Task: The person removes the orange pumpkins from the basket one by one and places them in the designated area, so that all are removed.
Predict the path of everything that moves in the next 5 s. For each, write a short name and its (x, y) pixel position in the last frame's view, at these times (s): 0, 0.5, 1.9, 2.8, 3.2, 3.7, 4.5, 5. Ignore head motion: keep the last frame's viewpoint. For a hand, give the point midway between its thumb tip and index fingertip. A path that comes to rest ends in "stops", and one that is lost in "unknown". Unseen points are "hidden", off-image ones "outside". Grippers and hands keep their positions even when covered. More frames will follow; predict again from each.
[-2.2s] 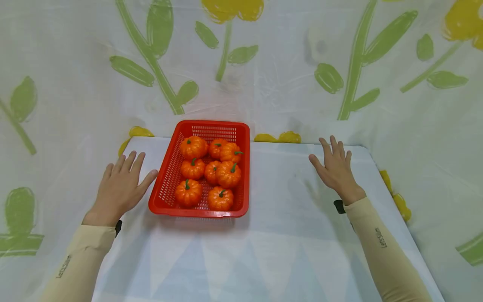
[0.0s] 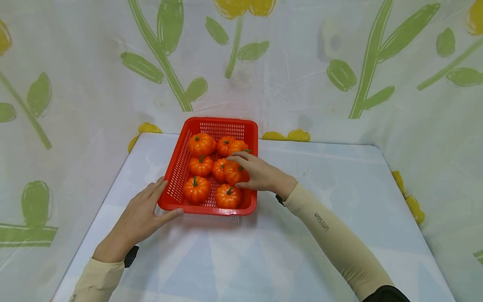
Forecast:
small orange pumpkin: (236, 173) (235, 173) (273, 151) (278, 157) stops
right hand: (229, 174) (228, 177) (267, 149) (275, 156) (273, 157) (271, 158) (271, 154) (260, 142)

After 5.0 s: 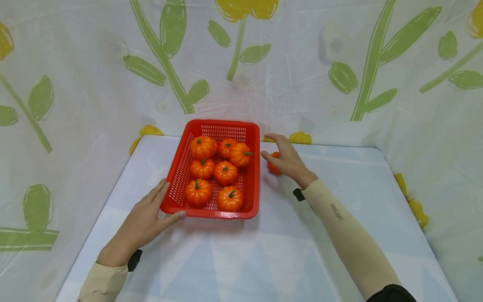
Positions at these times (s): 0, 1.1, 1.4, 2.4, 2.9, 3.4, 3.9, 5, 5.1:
small orange pumpkin: (241, 154) (239, 155) (239, 155) (236, 149) (241, 146) (250, 143) (268, 144) (307, 158) (308, 160)
right hand: (262, 144) (234, 155) (234, 155) (233, 148) (235, 146) (246, 143) (265, 144) (303, 157) (304, 159)

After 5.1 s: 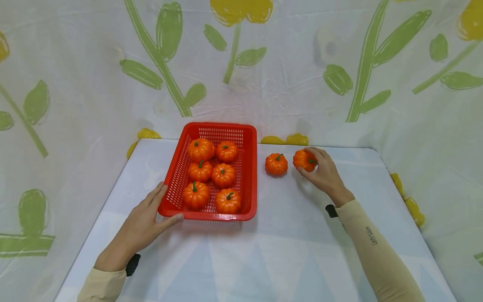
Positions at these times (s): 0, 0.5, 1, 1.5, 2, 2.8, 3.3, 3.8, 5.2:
right hand: (300, 160) (300, 163) (298, 163) (297, 163) (294, 164) (294, 163) (293, 153) (261, 142) (192, 144)

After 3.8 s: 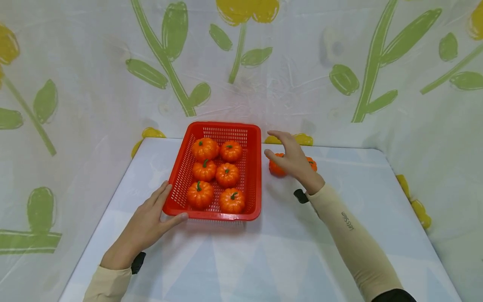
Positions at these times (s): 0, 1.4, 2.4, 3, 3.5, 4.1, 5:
small orange pumpkin: (205, 150) (203, 148) (204, 143) (217, 133) (235, 133) (269, 138) (320, 149)
right hand: (265, 142) (197, 144) (198, 141) (211, 133) (232, 131) (268, 138) (319, 148)

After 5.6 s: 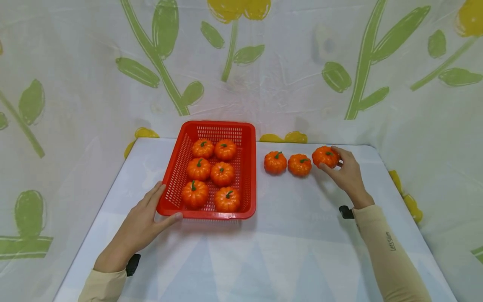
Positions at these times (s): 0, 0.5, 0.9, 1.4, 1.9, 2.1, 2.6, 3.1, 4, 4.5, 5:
right hand: (325, 156) (327, 162) (325, 164) (326, 164) (325, 163) (325, 163) (328, 161) (323, 154) (271, 163) (246, 167) (226, 178)

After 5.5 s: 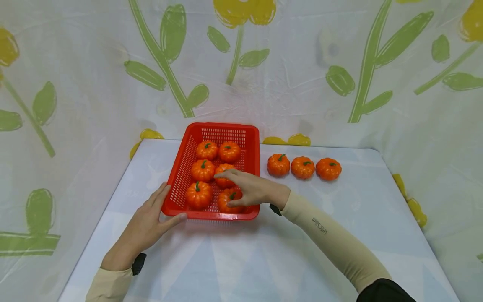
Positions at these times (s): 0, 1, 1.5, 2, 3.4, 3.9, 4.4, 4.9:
small orange pumpkin: (230, 200) (229, 201) (229, 200) (228, 200) (231, 183) (254, 161) (282, 158) (314, 150)
right hand: (219, 193) (224, 205) (224, 205) (222, 204) (226, 184) (249, 163) (277, 159) (310, 150)

